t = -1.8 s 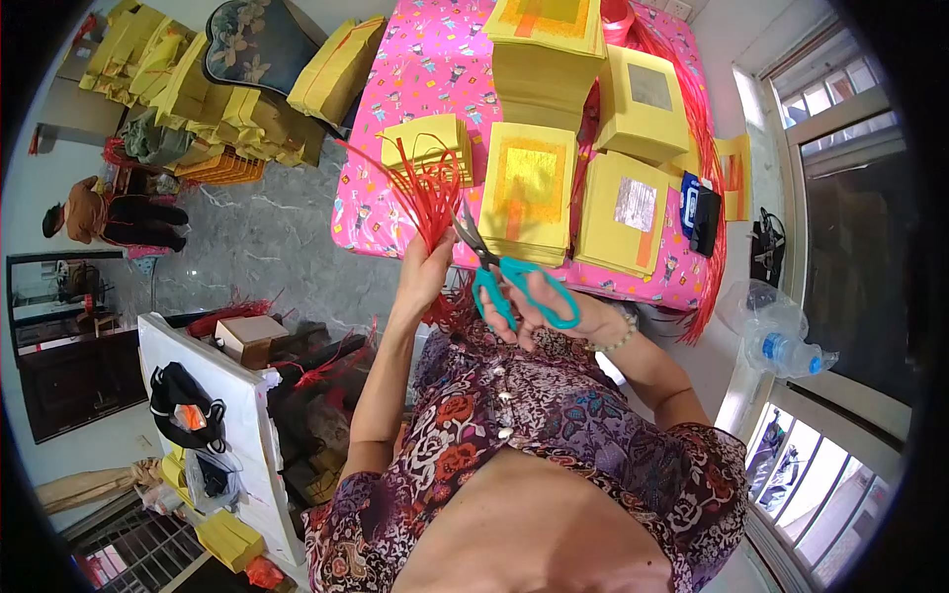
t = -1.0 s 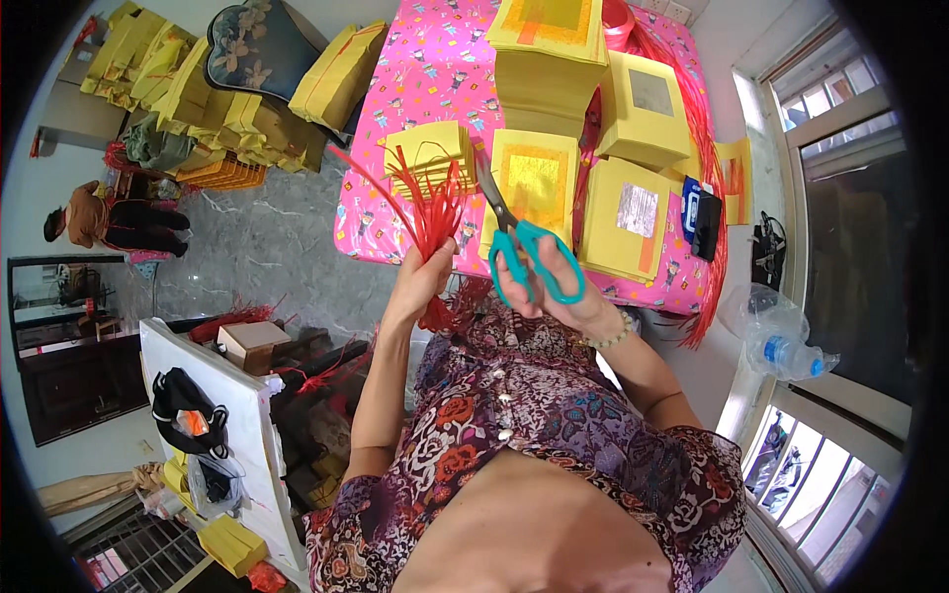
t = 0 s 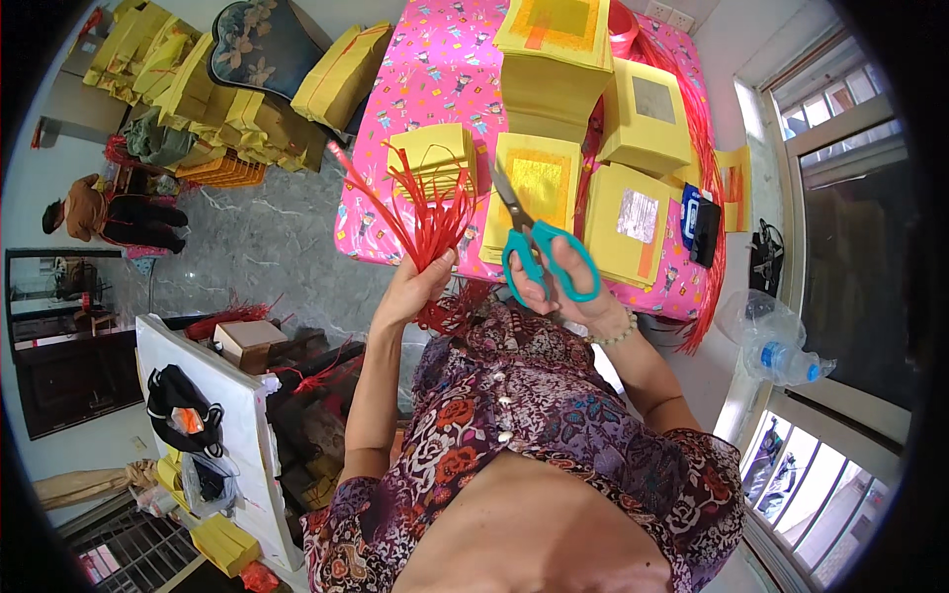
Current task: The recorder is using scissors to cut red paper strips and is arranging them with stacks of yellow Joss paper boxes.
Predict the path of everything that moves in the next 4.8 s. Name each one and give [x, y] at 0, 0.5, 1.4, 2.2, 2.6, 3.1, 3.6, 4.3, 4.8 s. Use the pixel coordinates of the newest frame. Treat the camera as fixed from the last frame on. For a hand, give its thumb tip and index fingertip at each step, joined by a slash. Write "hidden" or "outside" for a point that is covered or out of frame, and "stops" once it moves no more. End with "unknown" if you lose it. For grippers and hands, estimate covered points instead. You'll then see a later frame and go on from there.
teal-handled scissors: [528, 230] [529, 253] [530, 250] [559, 244] [528, 268] [520, 264] [517, 243] [523, 248] [516, 259]
bundle of red strips: [427, 245] [419, 258] [437, 269] [434, 263] [428, 257] [422, 248] [450, 254] [450, 250] [430, 225]
left hand: [452, 250]/[451, 263] [430, 271]/[437, 283] [446, 293]/[455, 299] [444, 280]/[436, 296] [432, 268]/[427, 291] [419, 260]/[418, 286] [449, 269]/[442, 293] [444, 265]/[439, 291] [450, 222]/[458, 240]
right hand: [559, 238]/[515, 268] [581, 254]/[525, 286] [584, 272]/[527, 266] [606, 270]/[536, 238] [572, 275]/[513, 272] [558, 270]/[506, 274] [566, 249]/[502, 265] [573, 254]/[512, 282] [555, 268]/[513, 288]

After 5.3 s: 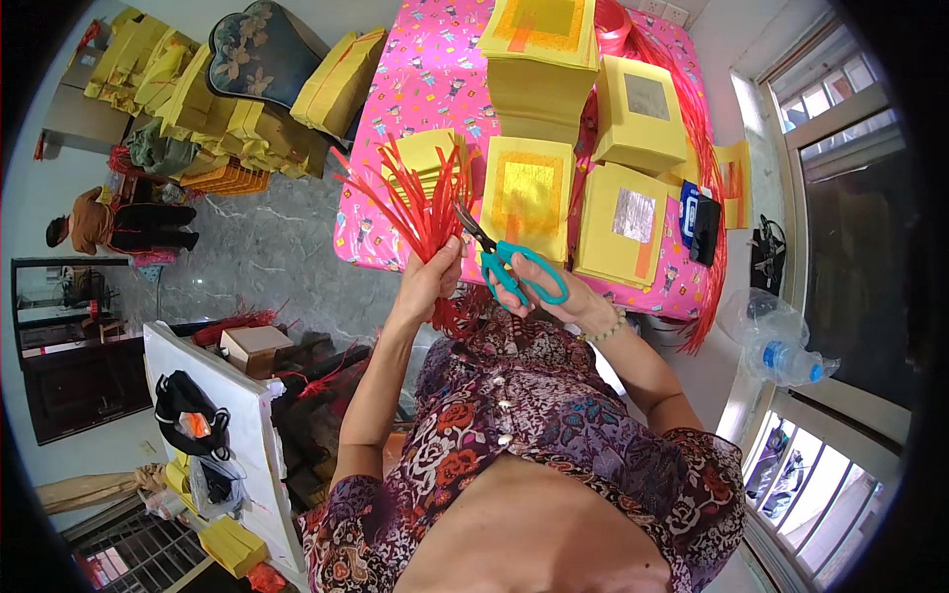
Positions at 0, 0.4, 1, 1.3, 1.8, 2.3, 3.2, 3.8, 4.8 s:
teal-handled scissors: [497, 252] [502, 245] [506, 232] [491, 276] [476, 271] [448, 271] [481, 253] [486, 243] [485, 262]
bundle of red strips: [433, 237] [439, 238] [442, 241] [424, 232] [419, 227] [402, 228] [418, 241] [421, 237] [427, 233]
left hand: [454, 236]/[463, 252] [461, 239]/[468, 255] [459, 243]/[463, 250] [439, 227]/[453, 248] [419, 216]/[456, 242] [399, 218]/[423, 262] [417, 225]/[447, 262] [430, 234]/[439, 248] [435, 236]/[434, 249]
right hand: [519, 252]/[493, 281] [525, 245]/[502, 274] [531, 234]/[503, 265] [488, 303]/[491, 284] [490, 287]/[475, 289] [453, 290]/[456, 291] [497, 270]/[486, 279] [508, 245]/[489, 275] [516, 269]/[488, 287]

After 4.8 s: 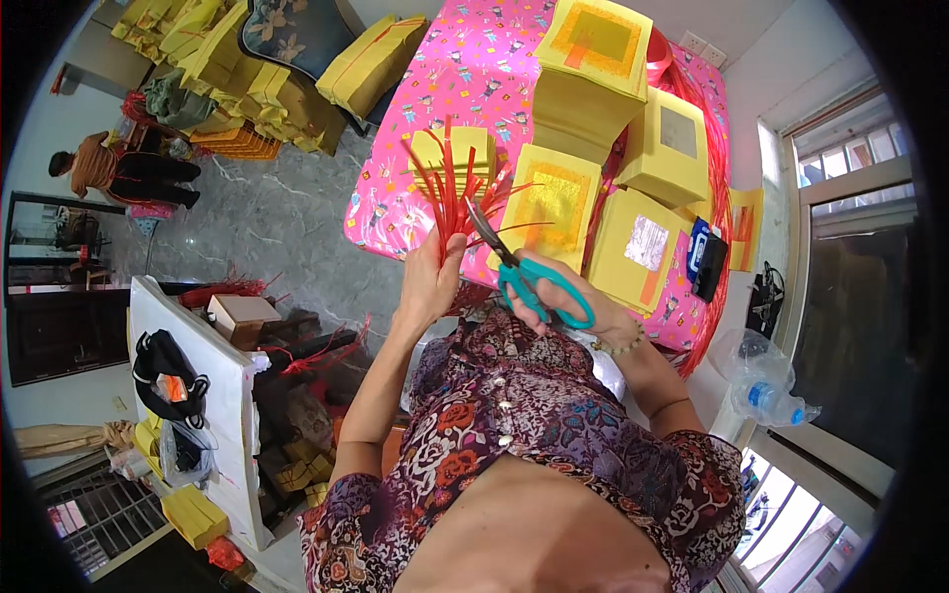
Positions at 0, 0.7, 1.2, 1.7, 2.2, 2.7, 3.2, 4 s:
teal-handled scissors: [516, 267] [511, 265] [507, 274] [510, 263] [521, 258] [507, 249] [524, 232] [546, 207]
bundle of red strips: [451, 228] [456, 237] [454, 233] [456, 239] [465, 241] [466, 241] [474, 247] [291, 243]
left hand: [461, 232]/[454, 245] [451, 237]/[452, 273] [445, 231]/[455, 265] [440, 233]/[472, 264] [446, 231]/[476, 271] [464, 250]/[463, 262] [473, 263]/[464, 253] [253, 245]/[327, 240]
right hand: [550, 279]/[511, 291] [530, 275]/[515, 294] [527, 285]/[512, 301] [532, 278]/[507, 292] [548, 275]/[517, 286] [537, 256]/[510, 286] [550, 233]/[520, 265] [554, 226]/[563, 214]

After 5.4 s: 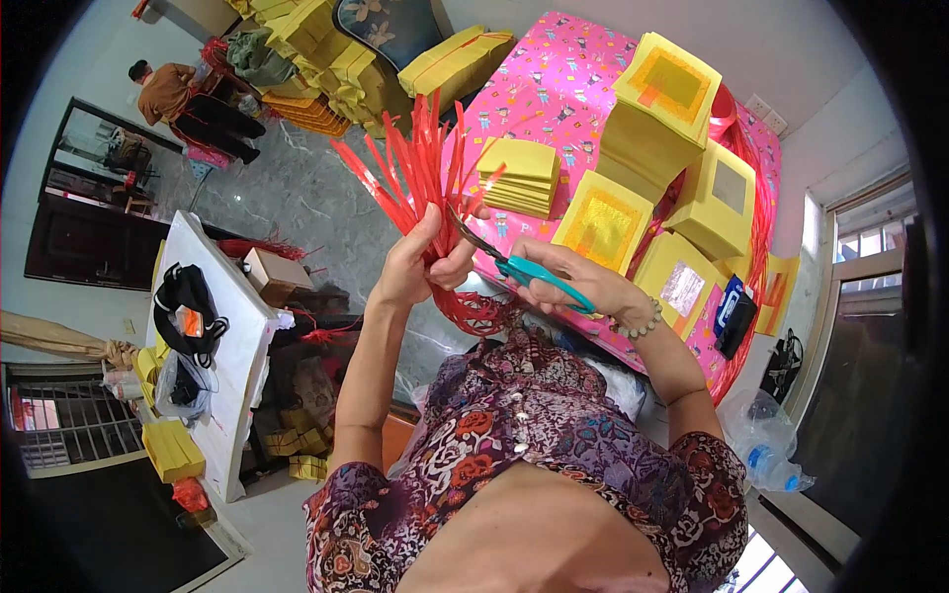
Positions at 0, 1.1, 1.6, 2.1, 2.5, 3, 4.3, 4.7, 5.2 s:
teal-handled scissors: [512, 265] [521, 261] [520, 260] [530, 260] [526, 263] [522, 256] [539, 258] [598, 239] [606, 245]
bundle of red strips: [434, 219] [446, 213] [448, 210] [449, 210] [445, 214] [448, 215] [427, 213] [355, 216] [390, 225]
left hand: [424, 199]/[491, 212] [437, 193]/[500, 222] [437, 191]/[498, 223] [437, 195]/[497, 227] [439, 198]/[496, 216] [445, 207]/[500, 221] [448, 207]/[465, 227] [281, 135]/[307, 134] [311, 121]/[338, 152]
right hand: [526, 288]/[524, 284] [553, 281]/[526, 282] [554, 278]/[525, 283] [564, 278]/[527, 286] [567, 268]/[526, 293] [556, 267]/[520, 284] [556, 276]/[543, 275] [599, 256]/[615, 245] [495, 243]/[502, 175]

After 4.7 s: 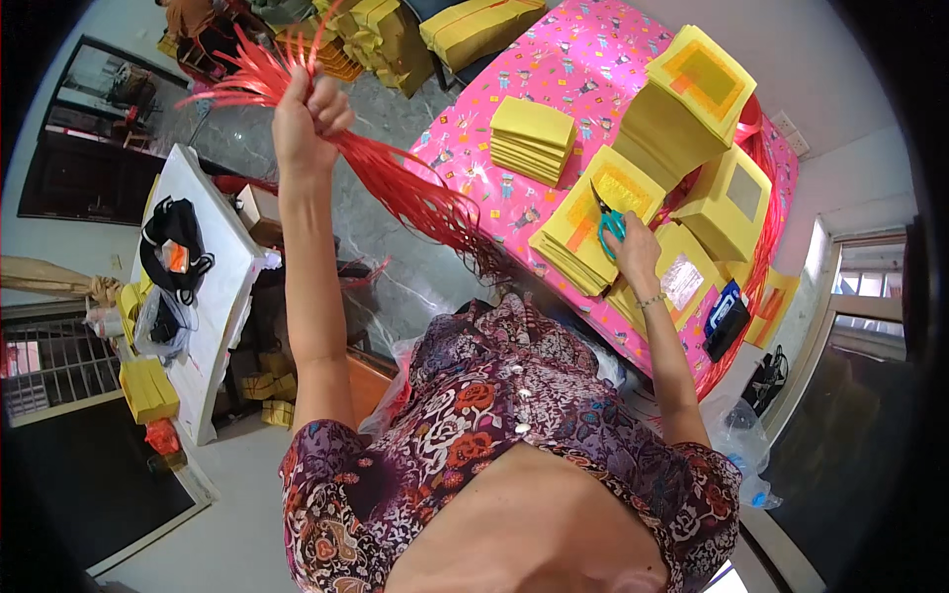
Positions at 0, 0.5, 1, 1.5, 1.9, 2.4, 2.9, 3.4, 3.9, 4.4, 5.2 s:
teal-handled scissors: [608, 216] [656, 150] stops
bundle of red strips: [363, 156] [412, 164] [353, 175] [360, 263] [338, 332] [371, 340] [306, 243] [309, 252] [353, 266] [355, 272] [358, 280]
left hand: [295, 65]/[324, 65] [330, 50]/[355, 84] [266, 175]/[303, 151] [420, 286]/[424, 286] [347, 368]/[354, 361] [342, 357]/[335, 359] unknown
right hand: [606, 234]/[624, 226] [508, 201]/[525, 133] [370, 197]/[385, 222] [314, 177]/[318, 186] [351, 282]/[356, 293] [363, 247]/[364, 252] [315, 292]/[302, 297] [339, 291]/[339, 290] [398, 244]/[398, 241] [414, 229]/[416, 222] [501, 259]/[504, 257]

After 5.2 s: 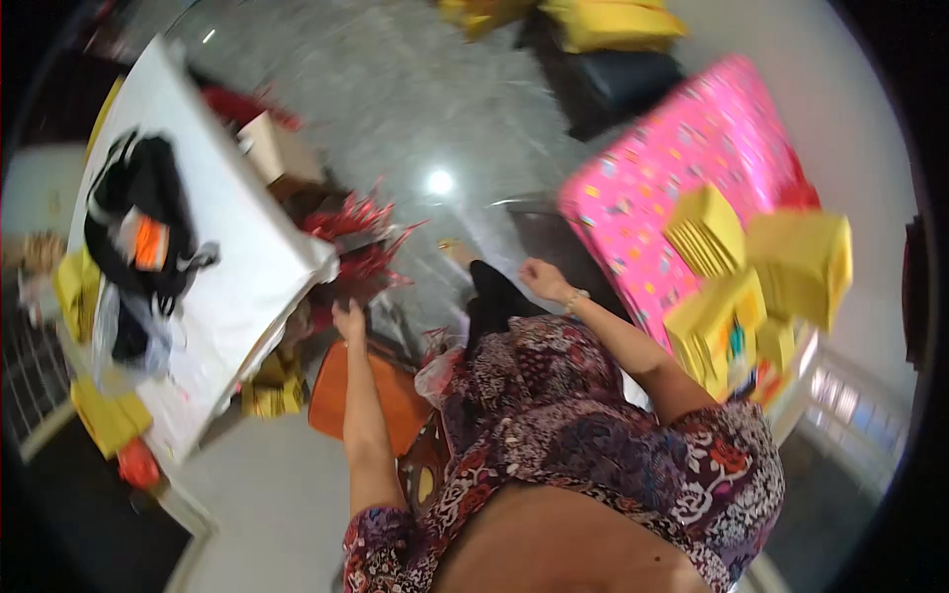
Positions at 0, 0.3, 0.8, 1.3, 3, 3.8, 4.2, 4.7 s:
left hand: [351, 299]/[336, 300] [418, 322]/[418, 319] [601, 220]/[598, 210] [729, 281]/[726, 269] [698, 278]/[696, 265] [797, 308]/[789, 322] [796, 307]/[789, 321] unknown
right hand: [522, 277]/[525, 273] [526, 293]/[526, 285] [713, 281]/[731, 270] [720, 278]/[736, 264] [733, 266]/[738, 261] [699, 374]/[694, 375] [712, 398]/[709, 400] [717, 408]/[714, 407]

